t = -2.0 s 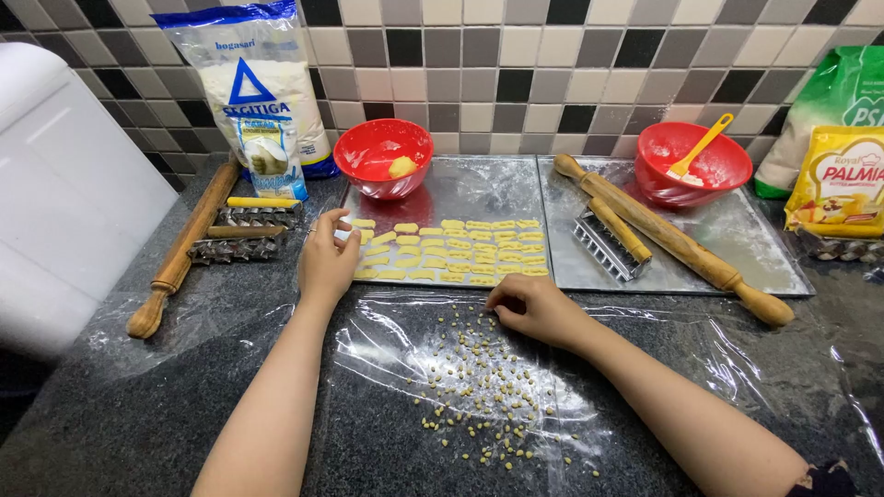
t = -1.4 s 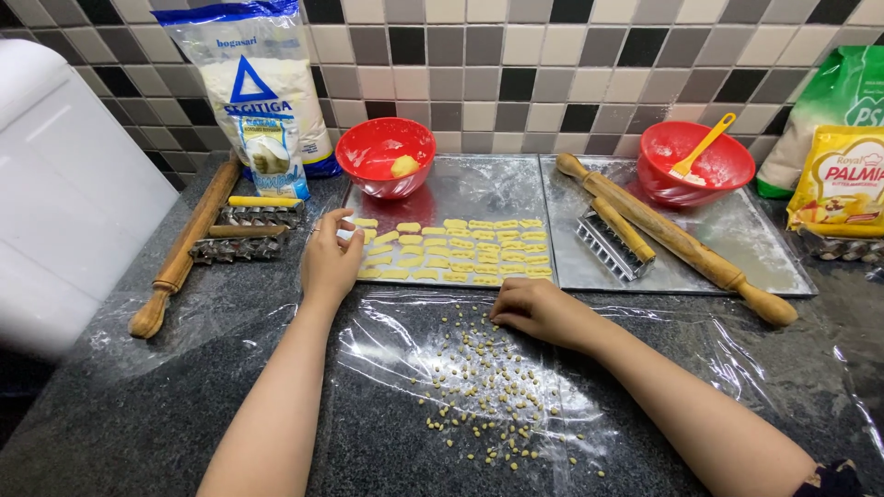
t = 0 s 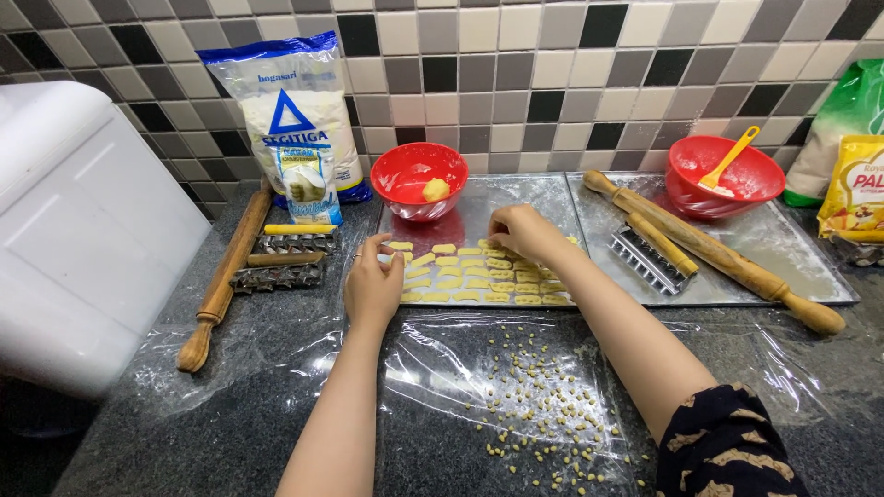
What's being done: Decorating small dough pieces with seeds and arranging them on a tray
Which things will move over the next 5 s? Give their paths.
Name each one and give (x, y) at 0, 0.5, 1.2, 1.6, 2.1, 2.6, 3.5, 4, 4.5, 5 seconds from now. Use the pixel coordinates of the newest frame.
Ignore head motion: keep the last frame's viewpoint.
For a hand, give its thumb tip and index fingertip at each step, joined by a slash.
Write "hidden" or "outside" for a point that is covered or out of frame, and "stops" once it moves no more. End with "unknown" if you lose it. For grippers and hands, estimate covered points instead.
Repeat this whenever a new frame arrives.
small yellow-green seed: hidden hidden hidden hidden (534, 341) (519, 329) (495, 240) (501, 227) (480, 244) hidden
right hand: (493, 241)/(494, 238) (489, 242)/(488, 238) (493, 241)/(495, 239) (526, 238)/(522, 235) (537, 340)/(535, 334) (526, 330)/(522, 331) (497, 241)/(501, 242) (501, 229)/(501, 226) (482, 242)/(482, 238) (505, 220)/(489, 222)

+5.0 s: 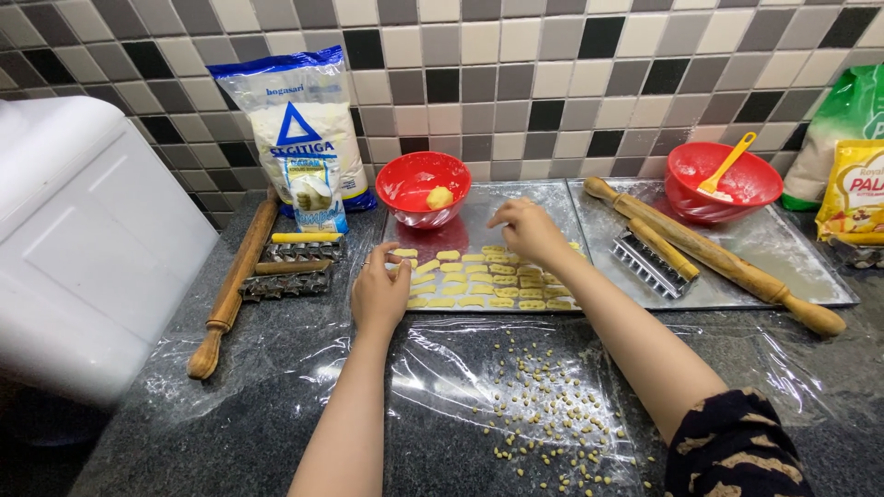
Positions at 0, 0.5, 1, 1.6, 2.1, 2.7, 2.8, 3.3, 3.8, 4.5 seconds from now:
small yellow-green seed: hidden hidden (550, 353) (546, 354) (539, 314) (466, 251) (464, 253) (467, 250) (467, 251) hidden
right hand: (507, 228)/(491, 230) (591, 344)/(572, 339) (558, 356)/(555, 354) (551, 355)/(550, 354) (540, 320)/(542, 317) (467, 254)/(470, 254) (465, 256)/(467, 255) (471, 248)/(471, 246) (472, 249)/(472, 247) (493, 247)/(492, 242)

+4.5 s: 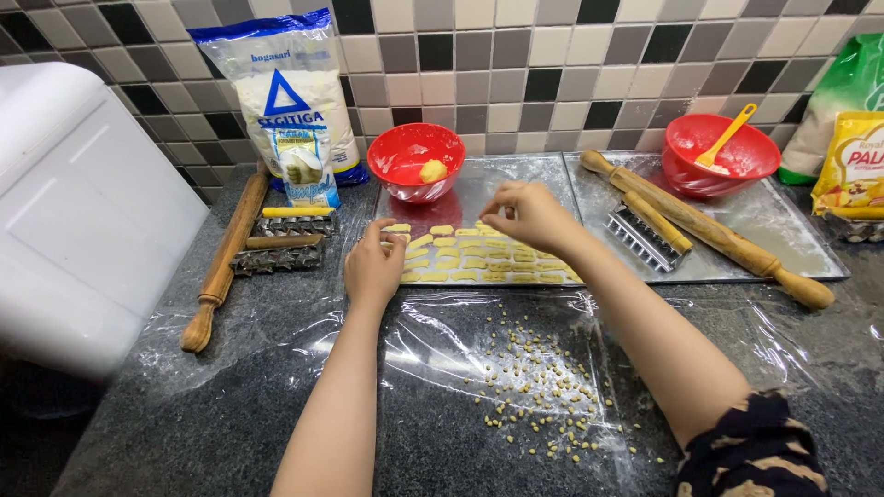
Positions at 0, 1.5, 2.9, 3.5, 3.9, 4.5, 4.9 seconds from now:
small yellow-green seed: hidden hidden hidden hidden (503, 322) (486, 278) (462, 239)
right hand: (487, 222)/(486, 218) (476, 226)/(480, 227) (480, 226)/(479, 220) (494, 324)/(496, 320) (508, 317)/(505, 320) (487, 275)/(492, 273) (462, 238)/(465, 237)

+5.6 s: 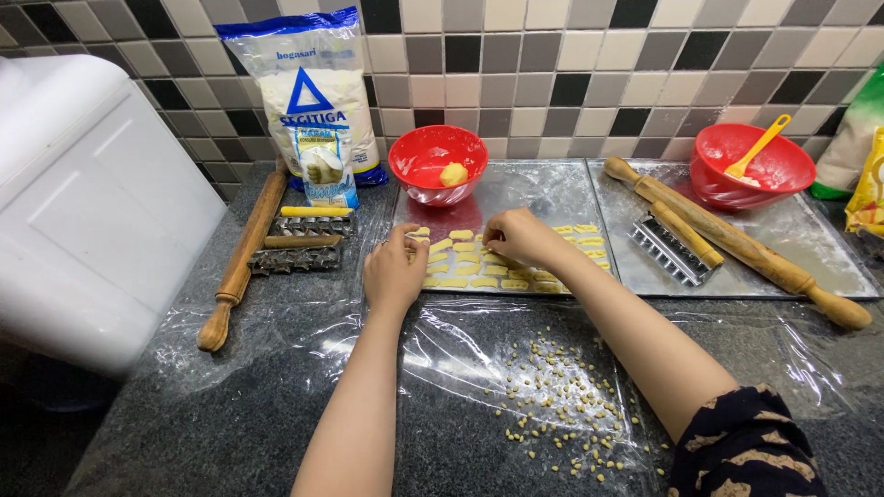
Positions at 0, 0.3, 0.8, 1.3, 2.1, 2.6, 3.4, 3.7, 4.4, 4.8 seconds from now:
small yellow-green seed: hidden hidden hidden (545, 330) (506, 246) (492, 248) (494, 250) (493, 251) hidden hidden
right hand: (487, 247)/(488, 245) (498, 241)/(495, 234) (554, 329)/(552, 327) (549, 324)/(546, 326) (509, 243)/(511, 244) (495, 245)/(497, 244) (496, 249)/(495, 246) (499, 249)/(496, 246) (541, 255)/(533, 244) (576, 316)/(567, 313)

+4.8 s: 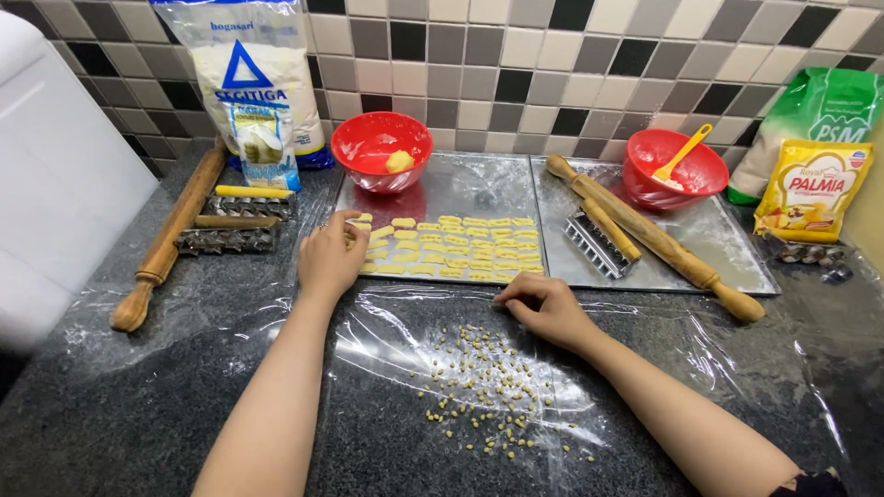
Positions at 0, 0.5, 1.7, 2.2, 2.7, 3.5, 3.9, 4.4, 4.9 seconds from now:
small yellow-green seed: hidden (493, 336) (450, 248) (426, 248) (430, 239) hidden hidden hidden hidden
small yellow-green seed: hidden hidden hidden hidden hidden hidden hidden (466, 328) (443, 243)
right hand: (505, 304)/(496, 300) (499, 339)/(498, 336) (451, 251)/(453, 245) (428, 245)/(431, 244) (436, 242)/(434, 239) (459, 262)/(459, 262) (481, 333)/(484, 332) (473, 327)/(474, 331) (444, 244)/(448, 243)

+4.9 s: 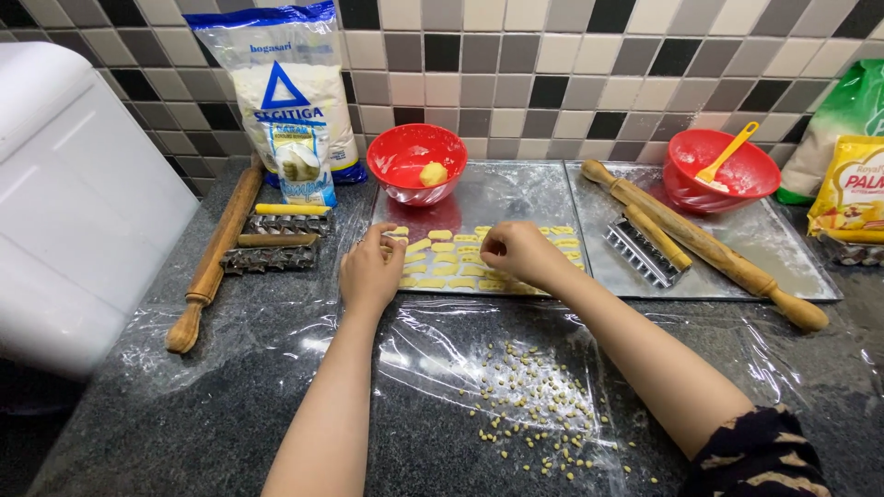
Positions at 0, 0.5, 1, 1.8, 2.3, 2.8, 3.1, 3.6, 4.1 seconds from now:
right hand: (483, 257)/(487, 255) (475, 257)/(478, 257) (479, 259)/(479, 256) (495, 254)/(494, 253) (483, 257)/(484, 257) (487, 249)/(485, 247) (482, 256)/(483, 255) (486, 252)/(484, 248) (567, 286)/(564, 276)

